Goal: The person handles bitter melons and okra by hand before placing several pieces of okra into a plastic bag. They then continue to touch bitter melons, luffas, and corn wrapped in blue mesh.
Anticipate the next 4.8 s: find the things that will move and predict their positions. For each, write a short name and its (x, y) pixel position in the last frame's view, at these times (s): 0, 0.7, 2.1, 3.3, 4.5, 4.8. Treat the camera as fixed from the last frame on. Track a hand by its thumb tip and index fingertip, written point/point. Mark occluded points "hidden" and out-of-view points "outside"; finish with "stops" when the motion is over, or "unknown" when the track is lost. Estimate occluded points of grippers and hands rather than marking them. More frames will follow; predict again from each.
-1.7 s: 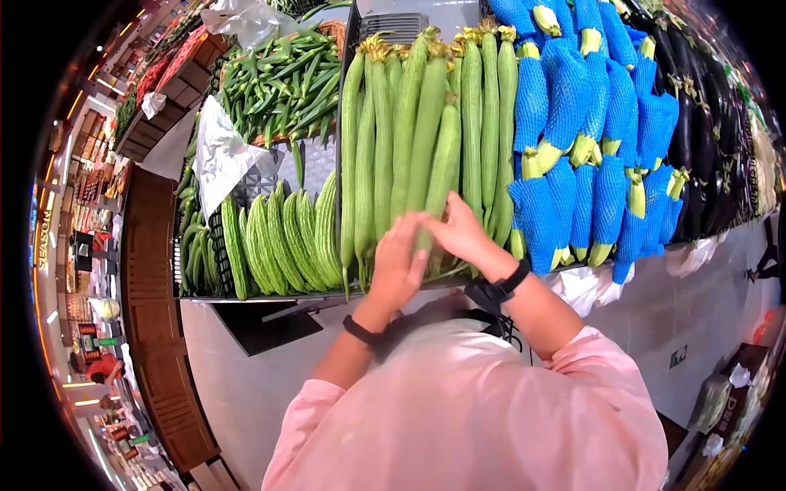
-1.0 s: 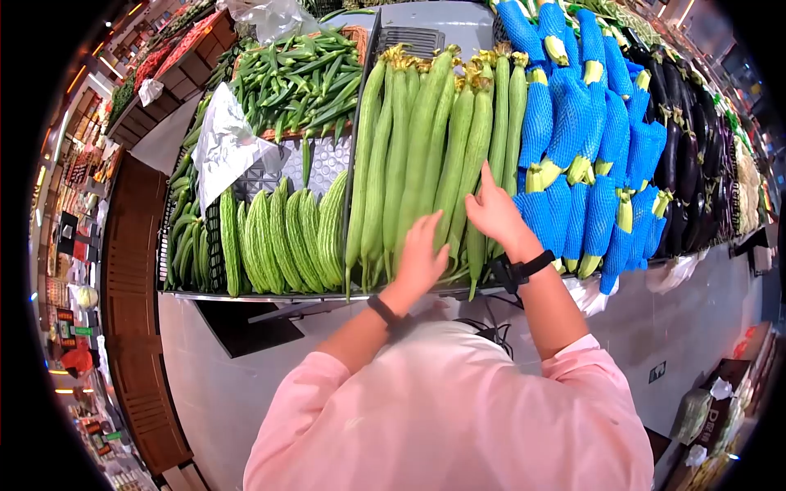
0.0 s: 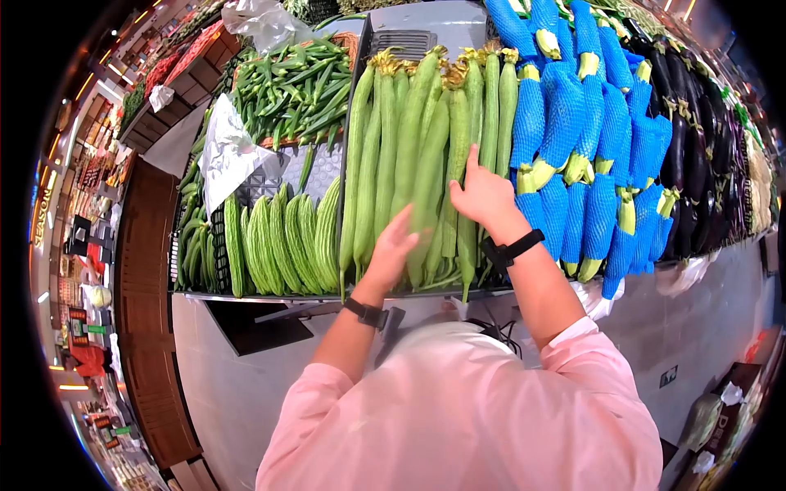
thick green luffa: (430, 166) (440, 148) (438, 171) stops
left hand: (419, 234)/(411, 205) (430, 211)/(419, 188) (451, 270)/(445, 232) (438, 255)/(430, 221) (515, 333)/(506, 331) (588, 308)/(586, 303)
right hand: (455, 185)/(480, 146) (446, 176)/(469, 139) (457, 239)/(488, 200) (515, 235)/(548, 206) (597, 310)/(598, 305) (634, 298)/(631, 284)

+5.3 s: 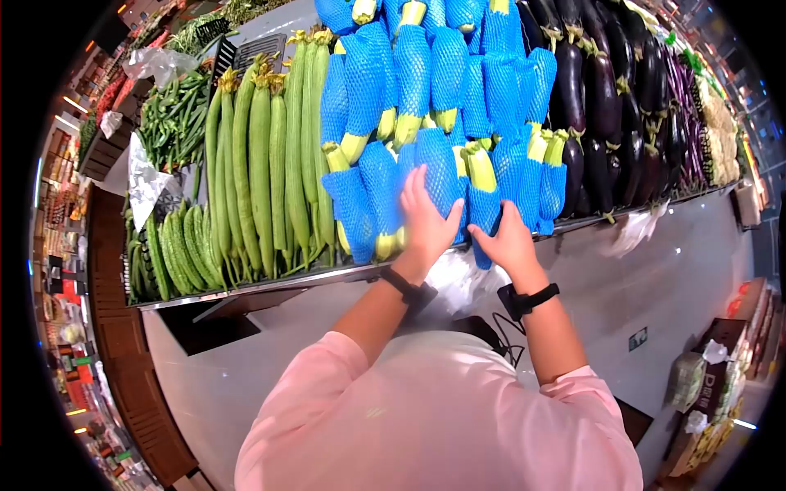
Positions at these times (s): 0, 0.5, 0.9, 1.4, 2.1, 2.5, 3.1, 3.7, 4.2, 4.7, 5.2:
plump zucchini in blue mesh: (437, 174) (423, 179) (403, 178) (403, 175) (396, 189) (469, 171) (469, 173) (473, 183) stops
long-stemmed zucchini in blue mesh: (483, 203) (486, 203) (490, 209) (440, 186) (441, 187) (449, 189) (442, 187) (441, 176) (448, 168) stops
left hand: (459, 203)/(420, 167) (447, 205)/(401, 176) (424, 196)/(388, 162) (424, 199)/(385, 165) (419, 201)/(374, 171) (496, 199)/(473, 161) (455, 218)/(437, 187) (456, 211)/(432, 178) (446, 203)/(427, 171) (515, 127)/(509, 96) (535, 114)/(512, 76)
right hand: (474, 229)/(504, 203) (481, 228)/(502, 203) (488, 229)/(499, 205) (430, 202)/(461, 186) (449, 209)/(462, 187) (517, 200)/(516, 200) (476, 205)/(506, 176) (479, 207)/(508, 176) (536, 152)/(543, 164) (529, 106)/(528, 74) (532, 97)/(517, 67)

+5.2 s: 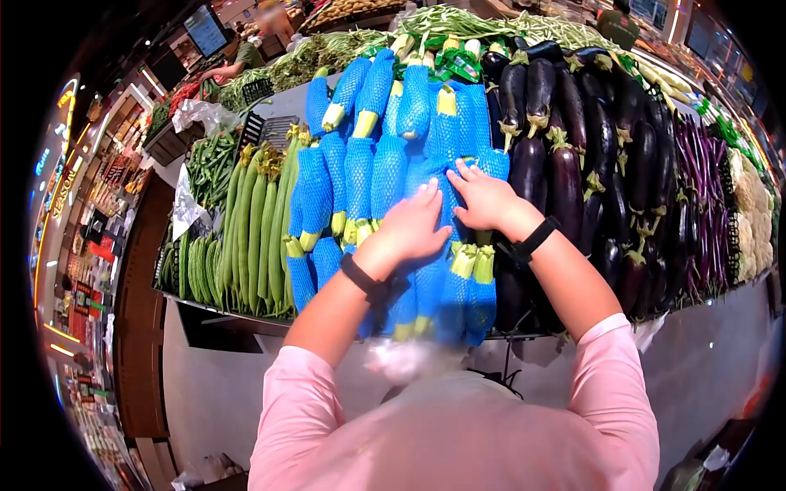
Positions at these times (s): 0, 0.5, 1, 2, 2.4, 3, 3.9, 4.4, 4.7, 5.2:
slim zucchini in blue mesh: (446, 125) (442, 122) (456, 98) (412, 97) (407, 93) (413, 102) stops
long zucchini in blue mesh: (375, 93) (375, 93) (375, 93) (375, 93) (375, 93) (379, 75) (373, 100) stops
left hand: (448, 230)/(435, 189) (448, 219)/(436, 207) (450, 227)/(437, 212) (431, 207)/(433, 189) (399, 182)/(400, 167) (389, 97)/(365, 89) (387, 115)/(364, 119) (343, 111)/(335, 111) (354, 120)/(337, 126) (351, 129)/(335, 129)
right hand: (458, 209)/(452, 176) (434, 141)/(471, 117) (441, 97)/(467, 81) (405, 110)/(415, 75) (409, 137)/(403, 120) (410, 150)/(403, 127) (408, 158)/(402, 130) stops

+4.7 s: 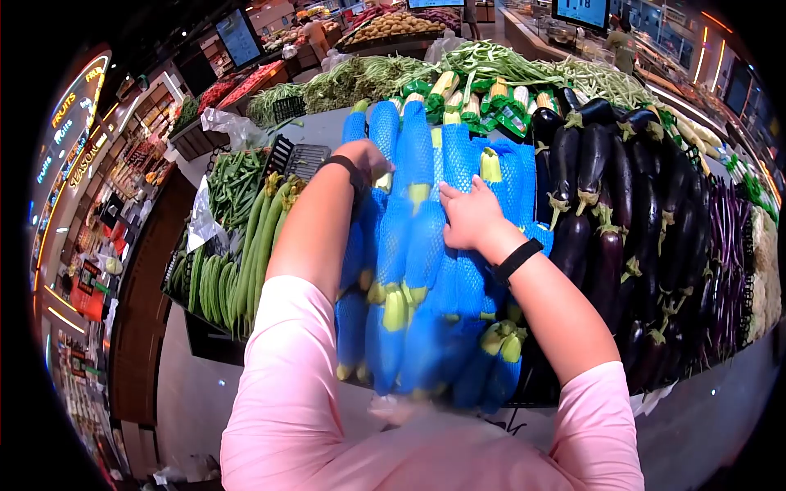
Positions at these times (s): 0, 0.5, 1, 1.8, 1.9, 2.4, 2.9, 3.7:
large zucchini in blue mesh: hidden hidden (345, 240) (365, 237) (371, 232) (377, 237) (349, 251) (342, 232)
left hand: (394, 169)/(374, 171) (391, 182)/(371, 177) (355, 269)/(337, 229) (365, 261)/(355, 234) (375, 257)/(362, 232) (390, 274)/(360, 247) (363, 280)/(334, 261) (357, 264)/(320, 236)
right hand: (453, 227)/(448, 191) (453, 229)/(447, 194) (448, 226)/(442, 193) (423, 352)/(434, 316) (418, 363)/(432, 329) (409, 346)/(434, 308) (410, 345)/(434, 309) (403, 349)/(433, 315)

